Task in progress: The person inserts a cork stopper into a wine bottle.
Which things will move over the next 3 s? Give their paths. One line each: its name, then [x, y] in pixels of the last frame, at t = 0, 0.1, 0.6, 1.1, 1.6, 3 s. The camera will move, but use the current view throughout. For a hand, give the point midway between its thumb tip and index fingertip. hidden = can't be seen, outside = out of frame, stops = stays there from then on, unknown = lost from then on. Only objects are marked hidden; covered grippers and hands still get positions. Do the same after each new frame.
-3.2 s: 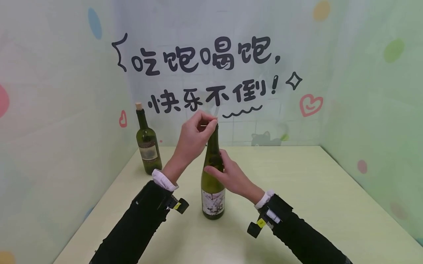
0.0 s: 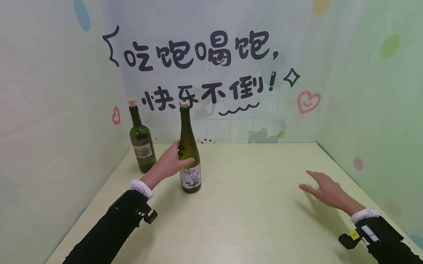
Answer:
tall green wine bottle with white floral label: [188, 153] [188, 151] [183, 145] [176, 139] [174, 136] [173, 134]
left hand: [187, 149] [186, 148] [181, 142] [174, 136] [171, 133] [166, 135]

